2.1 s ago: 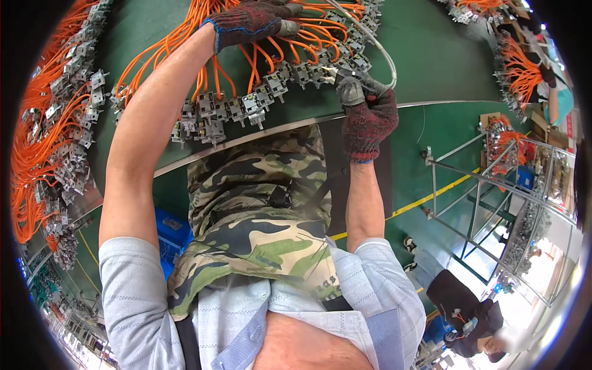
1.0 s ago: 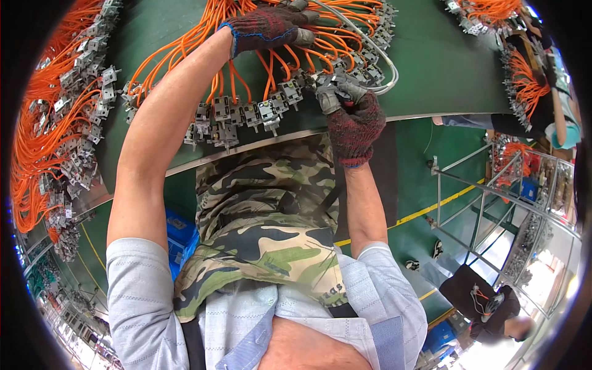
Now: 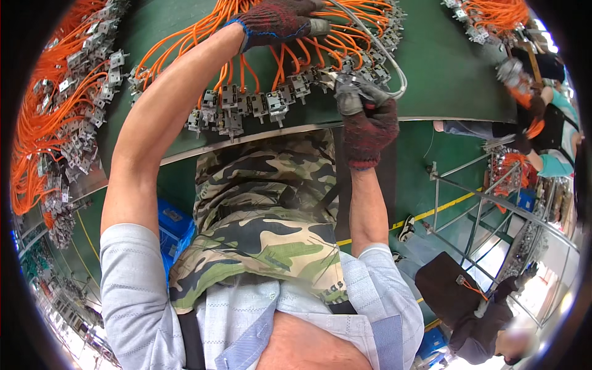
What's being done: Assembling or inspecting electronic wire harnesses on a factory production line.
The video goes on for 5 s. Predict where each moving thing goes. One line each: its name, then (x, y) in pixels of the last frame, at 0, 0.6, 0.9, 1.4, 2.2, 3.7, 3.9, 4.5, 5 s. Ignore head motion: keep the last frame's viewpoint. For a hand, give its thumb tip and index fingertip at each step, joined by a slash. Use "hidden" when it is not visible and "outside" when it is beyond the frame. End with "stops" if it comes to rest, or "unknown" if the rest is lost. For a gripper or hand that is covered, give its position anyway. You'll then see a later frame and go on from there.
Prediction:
black test probe with gray cable: (344, 81) (331, 87) (324, 92) (321, 94) (353, 70) (320, 90) (334, 89) (329, 75) (351, 83)
large orange wire harness bundle with metal ends: (273, 51) (264, 41) (261, 44) (261, 48) (262, 31) (254, 45) (265, 38) (292, 19) (269, 37)
left hand: (323, 31)/(318, 7) (285, 117)/(268, 81) (284, 113)/(268, 82) (281, 113)/(270, 82) (309, 90)/(290, 61) (284, 102)/(275, 59) (279, 101)/(277, 63) (286, 84)/(294, 55) (294, 91)/(299, 56)
right hand: (340, 91)/(354, 85) (324, 88)/(338, 87) (327, 93)/(339, 92) (315, 95)/(331, 95) (346, 65)/(357, 68) (322, 88)/(332, 90) (320, 90)/(331, 89) (319, 84)/(338, 80) (336, 82)/(352, 81)

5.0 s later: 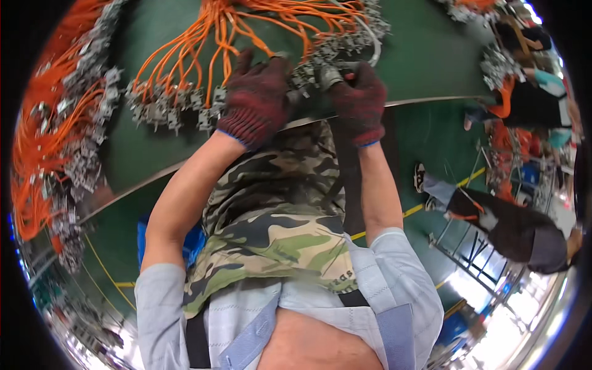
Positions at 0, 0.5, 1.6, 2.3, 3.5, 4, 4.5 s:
black test probe with gray cable: (339, 73) (339, 66) (316, 80) (299, 82) (327, 64) (345, 70) (327, 83)
large orange wire harness bundle with metal ends: (254, 39) (245, 45) (246, 48) (237, 57) (265, 45) (270, 50) (271, 57)
left hand: (285, 89)/(286, 54) (288, 94)/(279, 53) (284, 93)/(277, 50) (146, 79)/(137, 69) (269, 104)/(259, 73) (270, 96)/(263, 73) (271, 98)/(264, 73)
right hand: (324, 74)/(339, 72) (328, 66)/(340, 71) (309, 78)/(322, 77) (300, 78)/(310, 59) (326, 61)/(334, 51) (334, 67)/(342, 54) (318, 83)/(326, 70)

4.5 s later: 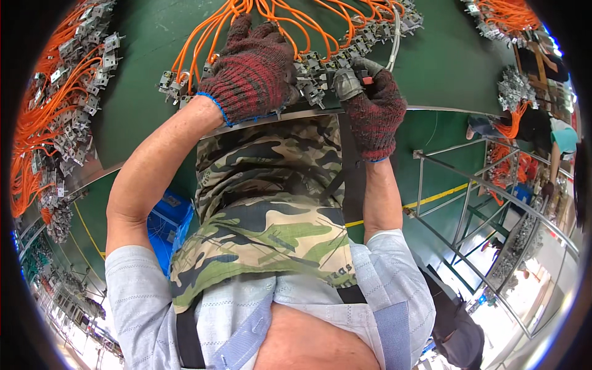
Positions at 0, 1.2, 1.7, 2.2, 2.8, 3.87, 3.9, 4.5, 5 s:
black test probe with gray cable: (352, 76) (343, 55) (345, 84) (311, 96) (333, 90) (378, 59) (377, 59) (361, 77) (366, 79)
large orange wire harness bundle with metal ends: (296, 37) (290, 28) (275, 39) (272, 45) (295, 36) (336, 22) (335, 22) (334, 25) (333, 31)
left hand: (287, 81)/(283, 52) (285, 79)/(286, 57) (193, 58)/(169, 16) (191, 118)/(175, 57) (244, 107)/(217, 61) (304, 99)/(274, 53) stops
right hand: (342, 75)/(352, 62) (335, 53)/(342, 42) (350, 93)/(378, 68) (299, 103)/(317, 86) (326, 93)/(343, 80) (373, 60)/(379, 51) (373, 60)/(379, 51) (356, 80)/(367, 71) (369, 77)/(375, 66)

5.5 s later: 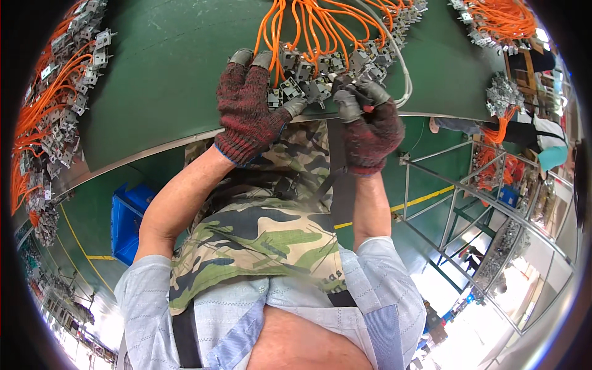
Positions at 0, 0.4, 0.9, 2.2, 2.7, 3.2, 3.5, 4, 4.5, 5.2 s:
black test probe with gray cable: (350, 90) (332, 96) (333, 95) (330, 84) (326, 87) (311, 105) (307, 109) (295, 100) (284, 102) (273, 77)
large orange wire harness bundle with metal ends: (328, 35) (327, 36) (327, 33) hidden (325, 34) (326, 37) (325, 35) (325, 31) (322, 28) outside
right hand: (340, 98)/(355, 84) (317, 103)/(338, 88) (318, 102)/(336, 88) (322, 88)/(337, 73) (320, 87)/(327, 75) (309, 106)/(322, 89) (301, 111)/(311, 92) (291, 105)/(307, 84) (282, 107)/(294, 88) (267, 82)/(287, 61)

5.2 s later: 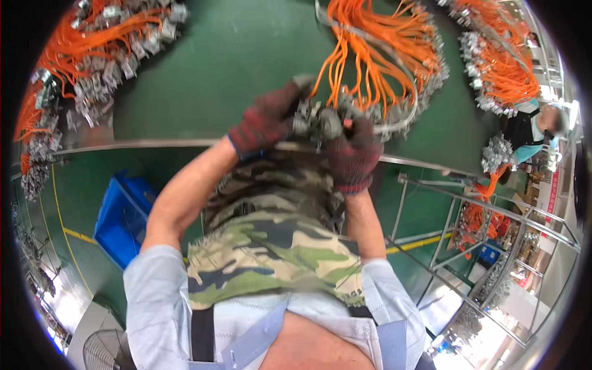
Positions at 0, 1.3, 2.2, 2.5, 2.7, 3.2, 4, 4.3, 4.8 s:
black test probe with gray cable: (335, 116) (229, 89) stops
large orange wire harness bundle with metal ends: (375, 60) (379, 51) (419, 49) (504, 104) (515, 129) (504, 94) (511, 91) stops
orange wire harness bundle with white tie: hidden hidden outside outside outside outside outside outside (448, 46)
orange wire harness bundle with metal ends: hidden hidden outside outside outside outside outside outside (480, 54)
left hand: (308, 123)/(309, 80) (300, 132)/(302, 96) (348, 159)/(371, 134) (460, 190)/(466, 168) (434, 144)/(434, 123) (383, 82)/(371, 63) (383, 67)/(371, 39) (382, 67)/(372, 38) (368, 88)/(354, 81)
right hand: (325, 118)/(342, 105) (277, 50)/(275, 35) outside (516, 70)/(513, 65) (532, 106)/(528, 101) (511, 72)/(519, 77) outside outside (500, 37)/(487, 29)

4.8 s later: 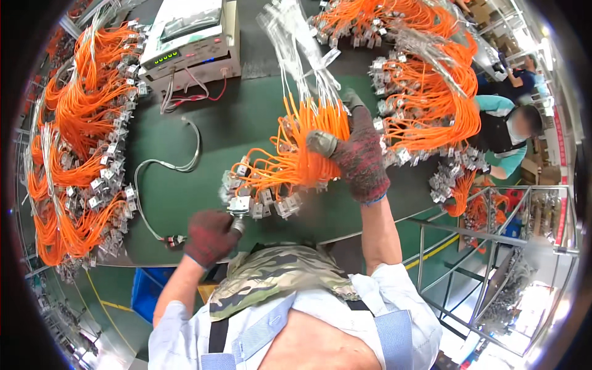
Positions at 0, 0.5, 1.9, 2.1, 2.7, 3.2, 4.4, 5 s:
orange wire harness bundle with white tie: (287, 162) (296, 179) (286, 193) (263, 206) (158, 230) (135, 275) (73, 268) (74, 217)
orange wire harness bundle with metal ends: (324, 148) (325, 181) (345, 183) (337, 175) (348, 119) (329, 138) (334, 126) (330, 134)
left hand: (237, 228)/(227, 226) (329, 144)/(333, 132) (297, 161)/(307, 138) (267, 175)/(276, 159) (70, 227)/(86, 206) (73, 280)/(88, 272) (42, 247)/(37, 238) (57, 185)/(49, 196)
right hand: (315, 135)/(337, 96) (331, 165)/(344, 131) (373, 144)/(358, 128) (376, 125)/(355, 115) (428, 75)/(421, 83) (366, 78)/(362, 80) (379, 68)/(375, 74) (377, 77)/(370, 84)

